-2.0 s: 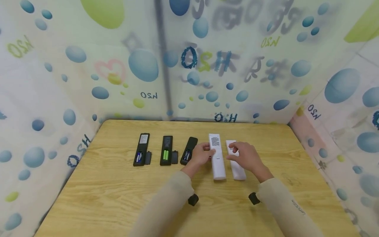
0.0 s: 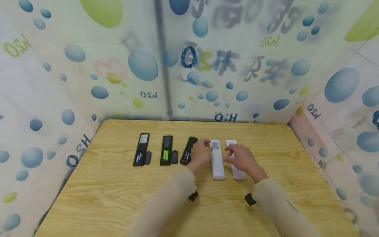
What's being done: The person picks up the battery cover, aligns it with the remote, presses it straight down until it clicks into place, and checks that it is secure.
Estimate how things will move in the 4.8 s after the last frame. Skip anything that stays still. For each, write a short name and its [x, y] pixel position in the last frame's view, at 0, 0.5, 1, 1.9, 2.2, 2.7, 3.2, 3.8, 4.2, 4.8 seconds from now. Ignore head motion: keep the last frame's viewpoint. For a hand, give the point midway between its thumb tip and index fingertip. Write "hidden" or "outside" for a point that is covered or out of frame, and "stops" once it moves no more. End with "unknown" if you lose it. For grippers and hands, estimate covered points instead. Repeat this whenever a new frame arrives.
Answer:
rounded black remote control: [188, 151] [188, 151] [188, 151] [190, 152] [190, 152] [191, 152] [191, 148] [195, 147] [198, 151] [199, 154]
narrow black battery cover: [195, 161] [195, 161] [195, 161] [196, 159] [196, 159] [197, 160] [201, 160] [205, 160] [208, 161] [208, 164]
left hand: [208, 144] [189, 137] [183, 140] [188, 144] [188, 145] [189, 145] [188, 139] [190, 138] [193, 142] [195, 145]
right hand: [221, 155] [209, 158] [199, 158] [193, 160] [193, 161] [195, 158] [199, 155] [204, 155] [207, 157] [207, 159]

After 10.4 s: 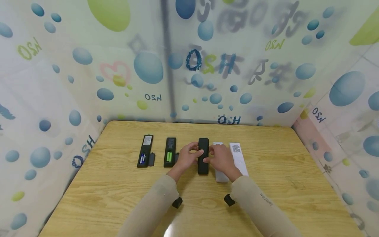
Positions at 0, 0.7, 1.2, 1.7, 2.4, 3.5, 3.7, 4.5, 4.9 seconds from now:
rounded black remote control: [203, 156] [204, 156] [205, 157] [205, 159] [205, 164] [202, 166] stops
left hand: [198, 146] [199, 146] [199, 146] [198, 147] [199, 156] [197, 155] [196, 152] [163, 139] [164, 142]
right hand: [202, 156] [203, 156] [203, 157] [207, 154] [213, 156] [213, 157] [213, 157] [192, 160] [180, 159]

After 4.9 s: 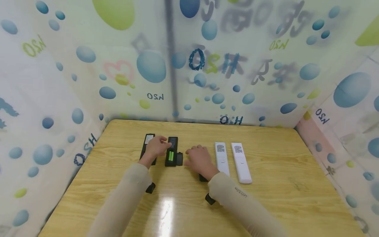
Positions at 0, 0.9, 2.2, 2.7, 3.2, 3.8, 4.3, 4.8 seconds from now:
black remote with green batteries: [172, 151] [173, 152] [173, 146] [177, 147] [187, 151] [191, 154] stops
wide black battery cover: [179, 159] [179, 159] [185, 157] [191, 157] [198, 158] [200, 160] [199, 161] [192, 163]
left hand: [166, 141] [169, 144] [168, 136] [173, 137] [182, 141] [186, 144] stops
right hand: [181, 159] [175, 158] [181, 151] [186, 151] [195, 152] [198, 154] [195, 155] [189, 156]

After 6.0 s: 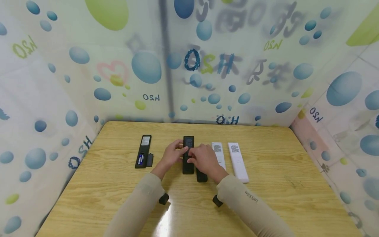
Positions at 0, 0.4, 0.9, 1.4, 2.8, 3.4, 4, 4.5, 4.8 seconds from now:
right hand: [185, 159] [186, 159] [186, 158] [189, 156] [189, 156] [189, 156] [189, 157] [189, 156] [192, 154]

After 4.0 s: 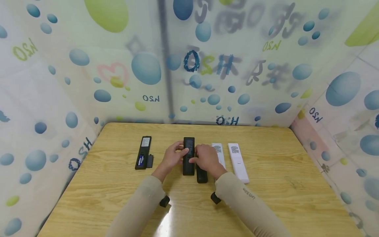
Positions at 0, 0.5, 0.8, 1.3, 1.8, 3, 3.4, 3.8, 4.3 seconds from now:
black remote with green batteries: [188, 156] [190, 157] [190, 159] [188, 162] [188, 164] [182, 162] stops
left hand: [184, 145] [183, 145] [182, 146] [181, 151] [181, 154] [177, 152] [161, 144] [140, 143] [135, 145]
right hand: [189, 158] [189, 157] [191, 155] [195, 155] [196, 157] [194, 158] [184, 160] [169, 163] [156, 163]

